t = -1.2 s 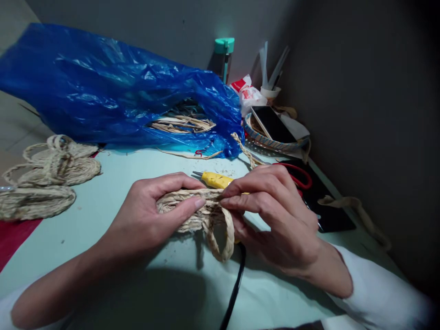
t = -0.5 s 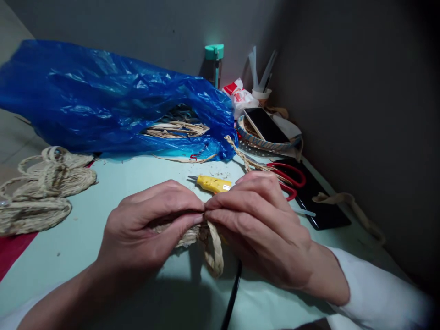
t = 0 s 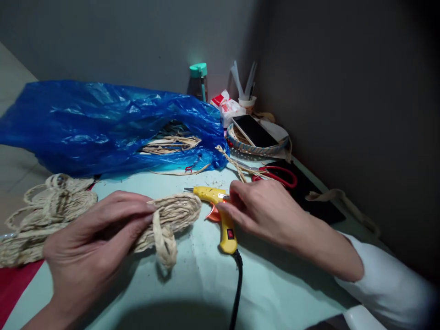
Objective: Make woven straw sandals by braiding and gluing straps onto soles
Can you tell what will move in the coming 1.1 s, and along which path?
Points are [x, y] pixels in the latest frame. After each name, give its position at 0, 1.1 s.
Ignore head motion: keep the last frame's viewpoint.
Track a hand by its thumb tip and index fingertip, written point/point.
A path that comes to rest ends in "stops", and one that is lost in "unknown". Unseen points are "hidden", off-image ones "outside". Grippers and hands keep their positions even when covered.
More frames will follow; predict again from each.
woven straw sandal: [164, 222] [136, 206]
yellow hot glue gun: [220, 204] [214, 211]
left hand: [145, 210]/[154, 213] [118, 204]/[126, 210]
right hand: [222, 202]/[239, 203] [223, 225]/[228, 222]

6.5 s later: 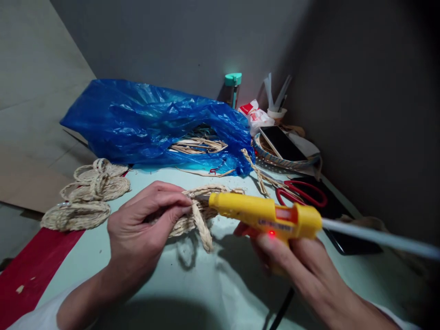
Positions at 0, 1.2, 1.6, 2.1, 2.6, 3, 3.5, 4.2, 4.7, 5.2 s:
woven straw sandal: [198, 213] [199, 221] [202, 238] [204, 241] [207, 245] [208, 246] [205, 245] [204, 237] [212, 237] [212, 236]
left hand: [182, 200]/[191, 207] [186, 207]/[193, 216] [198, 219]/[204, 219] [201, 224]/[204, 211] [199, 231]/[212, 216] [202, 229]/[212, 216] [200, 224]/[206, 208] [199, 220]/[200, 209] [204, 222]/[206, 213] [201, 222]/[208, 214]

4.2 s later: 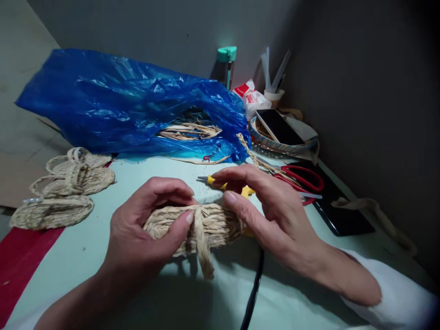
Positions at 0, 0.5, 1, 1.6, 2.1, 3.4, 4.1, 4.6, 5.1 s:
woven straw sandal: [197, 229] [205, 228] [206, 228] [210, 223] [205, 227] [212, 214] [216, 186] [208, 174] [214, 169]
left hand: [190, 211]/[190, 199] [196, 212]/[198, 203] [193, 212]/[200, 204] [200, 213]/[208, 207] [197, 213]/[200, 211] [200, 198]/[194, 193] [212, 167]/[198, 172] [204, 159]/[193, 162] [209, 157]/[198, 160]
right hand: [227, 196]/[216, 184] [217, 205]/[214, 213] [214, 211]/[215, 214] [218, 212]/[222, 214] [219, 211]/[211, 215] [222, 191]/[237, 211] [255, 155]/[242, 165] [254, 159]/[264, 189] [250, 158]/[242, 173]

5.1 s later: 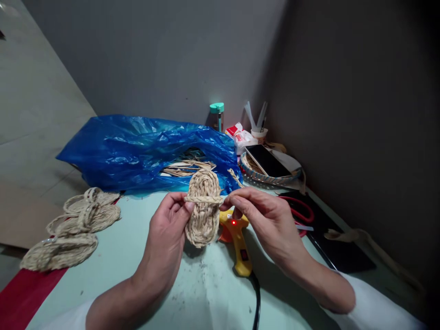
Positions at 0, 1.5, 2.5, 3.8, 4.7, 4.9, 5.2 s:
woven straw sandal: [203, 207] [219, 217] [206, 218] [218, 246] [220, 237] [219, 250] [221, 257]
left hand: [199, 198]/[191, 198] [210, 215]/[209, 208] [199, 218]/[196, 227] [213, 226]/[213, 235] [223, 222]/[223, 218] [225, 231]/[224, 244] [225, 239]/[217, 250]
right hand: [232, 197]/[227, 210] [225, 213]/[228, 208] [219, 232]/[226, 189] [226, 220]/[226, 228] [230, 206]/[232, 214] [225, 216]/[226, 226] [222, 217]/[227, 231]

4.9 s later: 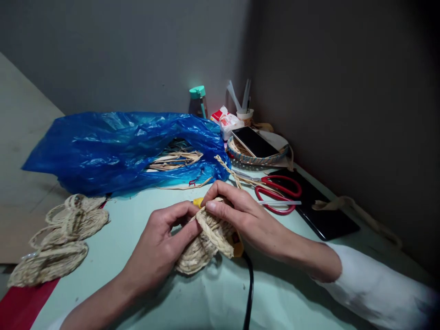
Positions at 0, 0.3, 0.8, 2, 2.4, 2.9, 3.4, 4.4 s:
woven straw sandal: [204, 238] [208, 245] [191, 209] [199, 231] [195, 224] [182, 227] [180, 252] [124, 230]
left hand: [210, 218]/[211, 231] [211, 226]/[204, 239] [187, 196]/[188, 196] [219, 228]/[190, 208] [199, 214]/[196, 191] [193, 202]/[195, 199] [202, 237]/[204, 223] [130, 221]/[129, 202]
right hand: [209, 203]/[210, 213] [205, 205]/[211, 218] [223, 171]/[219, 184] [211, 222]/[227, 235] [204, 212]/[212, 226] [211, 207]/[208, 211] [227, 190]/[245, 213] [164, 298]/[164, 248]

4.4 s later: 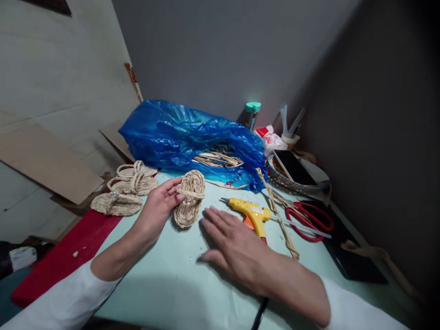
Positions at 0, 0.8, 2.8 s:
left hand: [194, 194]/[188, 180] [190, 188]/[190, 183] [216, 244]/[219, 256]
right hand: [203, 260]/[202, 225] [183, 284]/[184, 240] unknown

